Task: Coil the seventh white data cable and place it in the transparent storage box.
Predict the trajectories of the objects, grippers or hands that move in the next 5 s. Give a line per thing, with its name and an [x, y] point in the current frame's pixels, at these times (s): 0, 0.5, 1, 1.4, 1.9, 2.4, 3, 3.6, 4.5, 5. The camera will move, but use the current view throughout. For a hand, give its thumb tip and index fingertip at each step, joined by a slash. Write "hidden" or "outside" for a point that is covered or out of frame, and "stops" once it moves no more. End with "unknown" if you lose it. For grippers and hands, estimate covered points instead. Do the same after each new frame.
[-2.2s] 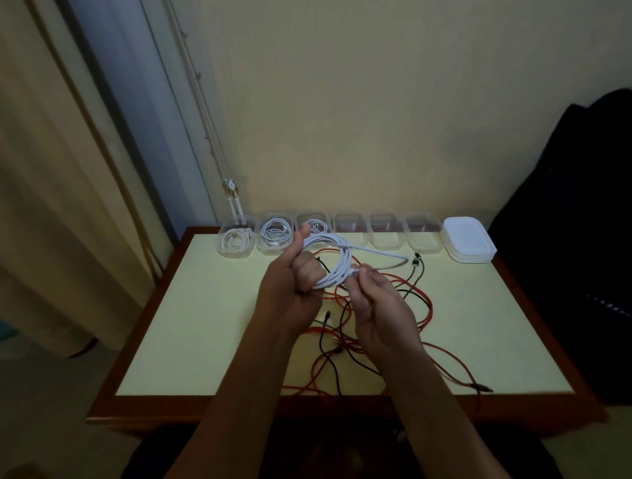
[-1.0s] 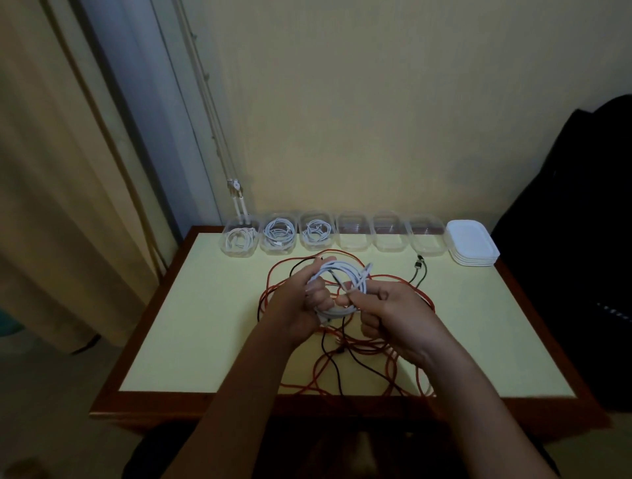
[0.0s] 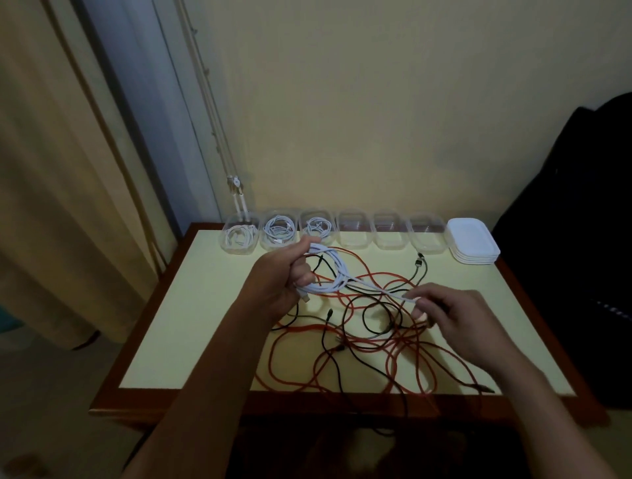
white data cable: [326, 269] [331, 257] [327, 253] [316, 257] [341, 264] [344, 264] [343, 267] [350, 289] [341, 284] [358, 280]
left hand: [306, 240]/[320, 242] [305, 239]/[318, 238] [299, 234]/[312, 234] [293, 226]/[303, 225] [317, 237]/[326, 233] [317, 244]/[328, 237] [315, 247]/[328, 263] [335, 261]/[341, 263] [326, 258]/[331, 262] [331, 255]/[333, 269]
right hand: [418, 301]/[404, 300] [378, 287]/[363, 292] [359, 275]/[357, 268] [396, 301]/[392, 306] [405, 307]/[398, 302] [363, 282]/[354, 276] [348, 281]/[332, 277] [350, 304]/[350, 313] [386, 295]/[405, 327] [424, 291]/[407, 290]

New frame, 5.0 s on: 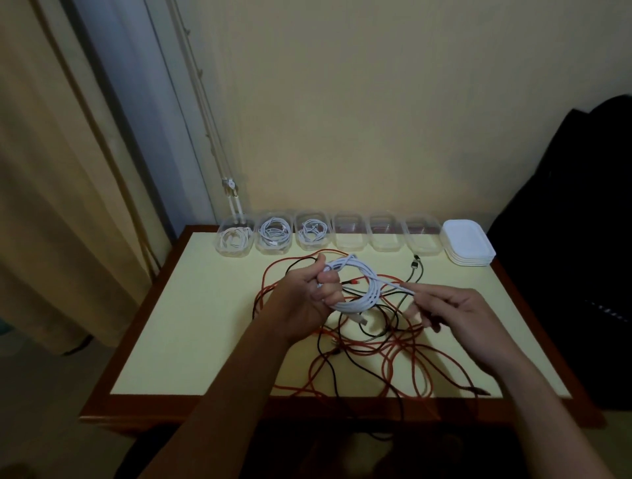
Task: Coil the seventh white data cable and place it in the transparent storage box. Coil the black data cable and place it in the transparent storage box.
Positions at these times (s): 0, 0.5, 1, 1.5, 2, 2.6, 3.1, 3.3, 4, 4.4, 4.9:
white data cable: [353, 283] [349, 282] [344, 285] [359, 247] [356, 226] [343, 237] stops
black data cable: [359, 343] [359, 343] [359, 343] [359, 343] [359, 343] [359, 343] [359, 343] [359, 343] [359, 343] [359, 343] [352, 328]
tangled red cables: [355, 334] [355, 334] [355, 334] [355, 334] [355, 334] [355, 334] [355, 334] [355, 334] [355, 334] [346, 311] [348, 319]
left hand: [325, 258]/[327, 273] [317, 260]/[327, 274] [315, 266]/[336, 278] [322, 278]/[305, 268] [314, 292]/[298, 270] [315, 290]/[299, 270] [313, 291]/[298, 271] [314, 292]/[298, 273] [332, 354]/[327, 323] [313, 321]/[312, 303] [346, 322]/[333, 331]
right hand: [419, 294]/[402, 293] [368, 300]/[364, 286] [362, 285]/[347, 287] [369, 250]/[366, 252] [364, 215]/[362, 218] [346, 227]/[347, 230] [343, 236]/[345, 235] [352, 268]/[351, 257] [389, 358]/[376, 329] [394, 324]/[388, 325] [366, 347]/[360, 343]

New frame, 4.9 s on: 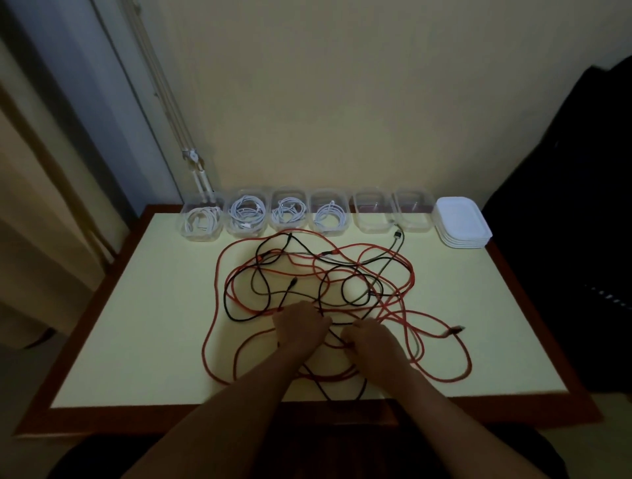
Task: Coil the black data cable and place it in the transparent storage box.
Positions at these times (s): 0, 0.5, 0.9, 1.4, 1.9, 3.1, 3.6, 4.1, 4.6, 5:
black data cable: [334, 321] [344, 294] [423, 150] [365, 203] [422, 213] outside outside outside [148, 410] outside
left hand: [327, 314]/[313, 324] [343, 256]/[339, 264] [317, 177]/[312, 200] [374, 152]/[370, 174] [363, 180]/[363, 216] [308, 459]/[354, 427] outside outside [37, 428]/[85, 318] [200, 446]/[222, 337]
right hand: [348, 343]/[342, 338] [368, 266]/[369, 228] [457, 155]/[444, 168] [358, 180]/[357, 184] [399, 213]/[394, 188] outside outside outside [535, 416]/[540, 452] outside

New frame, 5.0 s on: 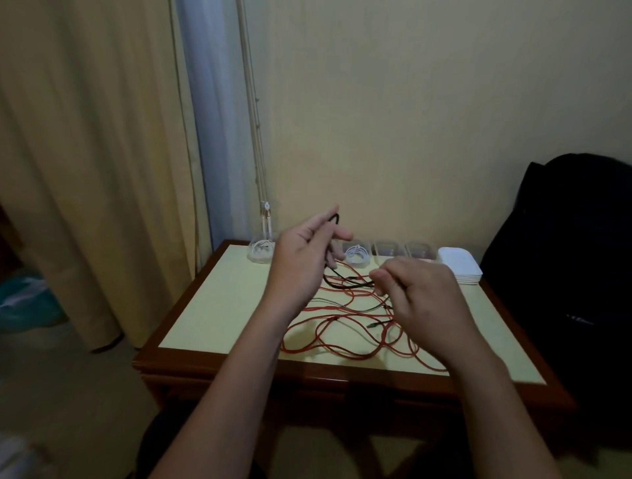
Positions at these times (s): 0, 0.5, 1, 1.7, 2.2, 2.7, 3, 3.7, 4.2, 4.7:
black data cable: [336, 265] [371, 280] [368, 279] [332, 266] [272, 243] [336, 265] [366, 266] [356, 222] [298, 195] [319, 231]
left hand: [325, 227]/[330, 207] [363, 241]/[383, 236] [351, 248]/[374, 241] [314, 230]/[332, 228] [249, 228]/[262, 209] [333, 231]/[344, 223] [363, 243]/[380, 244] [343, 191]/[357, 187] [275, 178]/[287, 159] [309, 202]/[320, 192]
right hand: [375, 267]/[383, 291] [389, 233]/[383, 241] [385, 241]/[377, 277] [399, 260]/[400, 269] [411, 273]/[411, 276] [381, 248]/[387, 270] [395, 225]/[404, 252] [391, 199]/[389, 230] [427, 236]/[430, 250] [409, 244]/[413, 269]

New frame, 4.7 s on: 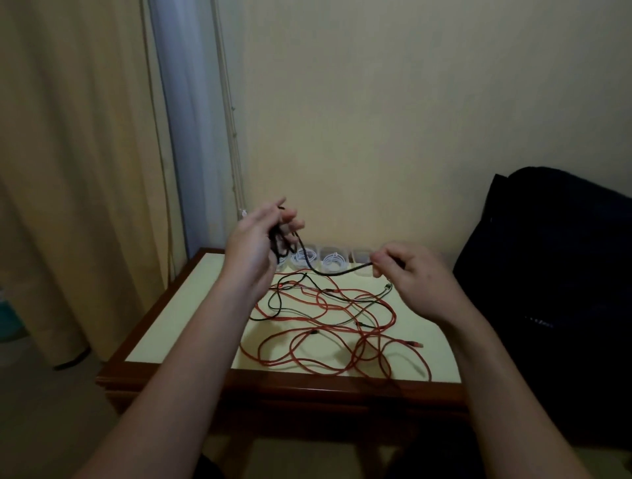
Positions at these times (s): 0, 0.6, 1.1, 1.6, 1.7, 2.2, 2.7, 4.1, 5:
black data cable: [286, 240] [342, 281] [329, 270] [309, 266] [308, 269] [317, 284] [323, 294] [314, 270] [351, 285]
left hand: [277, 211]/[288, 202] [339, 238]/[357, 240] [312, 237]/[331, 238] [288, 234]/[298, 230] [289, 239]/[298, 233] [301, 258]/[306, 254] [309, 266]/[316, 261] [294, 237]/[300, 232] [330, 251]/[343, 251]
right hand: [374, 252]/[377, 277] [345, 233]/[335, 260] [344, 239]/[334, 260] [354, 300]/[350, 310] [349, 304]/[347, 313] [348, 287]/[336, 284] [326, 284]/[309, 290] [353, 324]/[350, 320] [347, 293]/[322, 282]

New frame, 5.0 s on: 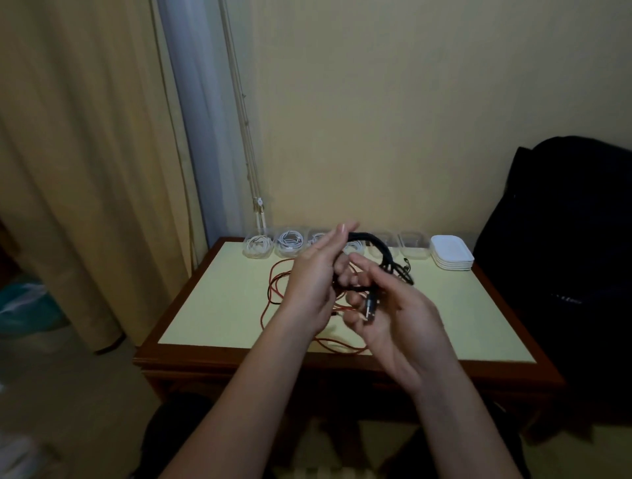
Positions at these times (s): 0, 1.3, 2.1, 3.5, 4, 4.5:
black data cable: [369, 262] [310, 223] [350, 243] [362, 271] [359, 290] [354, 306]
left hand: [347, 230]/[360, 229] [280, 190]/[294, 188] [322, 219]/[330, 216] [344, 256]/[356, 249] [342, 277]/[357, 269] [352, 277]/[364, 283]
right hand: [365, 268]/[340, 259] [398, 279]/[382, 275] [372, 276]/[377, 277] [355, 287]/[349, 263] [405, 262]/[377, 299] [358, 299]/[370, 321]

